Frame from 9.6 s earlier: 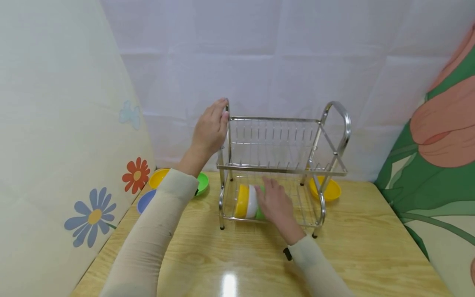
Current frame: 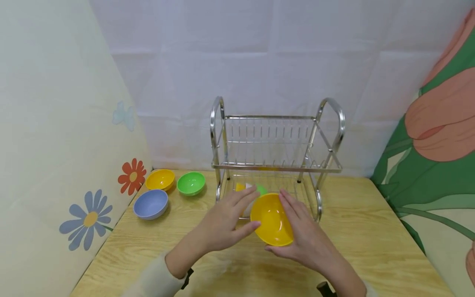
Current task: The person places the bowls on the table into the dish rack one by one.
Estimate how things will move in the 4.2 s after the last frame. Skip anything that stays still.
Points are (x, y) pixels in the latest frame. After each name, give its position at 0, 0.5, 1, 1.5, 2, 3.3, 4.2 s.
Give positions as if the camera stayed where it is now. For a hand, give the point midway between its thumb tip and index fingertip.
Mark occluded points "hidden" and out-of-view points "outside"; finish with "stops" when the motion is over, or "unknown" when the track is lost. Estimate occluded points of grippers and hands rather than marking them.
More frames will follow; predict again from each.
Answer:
yellow plastic bowl: (273, 219) (269, 221) (262, 226) (259, 226) (257, 220) (262, 225) (275, 224)
left hand: (263, 210) (263, 222) (258, 228) (256, 229) (253, 223) (264, 228) (258, 222)
right hand: (275, 223) (270, 225) (265, 232) (264, 233) (274, 212) (266, 213) (278, 210)

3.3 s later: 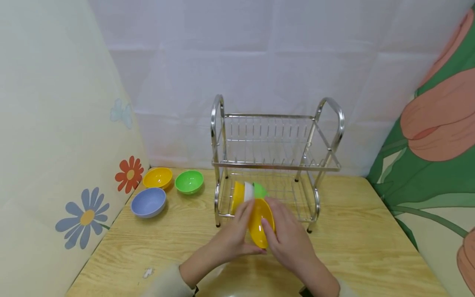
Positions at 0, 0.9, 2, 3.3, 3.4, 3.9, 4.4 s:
yellow plastic bowl: (262, 223) (275, 223) (291, 209) (287, 201) (286, 200) (281, 201) (276, 201)
left hand: (264, 226) (258, 220) (224, 190) (211, 145) (212, 141) (219, 122) (225, 115)
right hand: (266, 211) (278, 208) (296, 194) (292, 186) (290, 186) (285, 186) (279, 185)

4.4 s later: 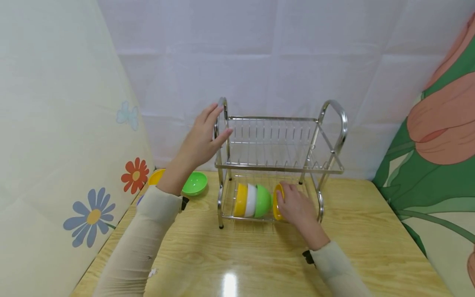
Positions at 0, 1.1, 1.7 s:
yellow plastic bowl: (279, 203) (271, 202) (269, 202)
left hand: (229, 117) (232, 109) (230, 105)
right hand: (282, 187) (273, 185) (269, 188)

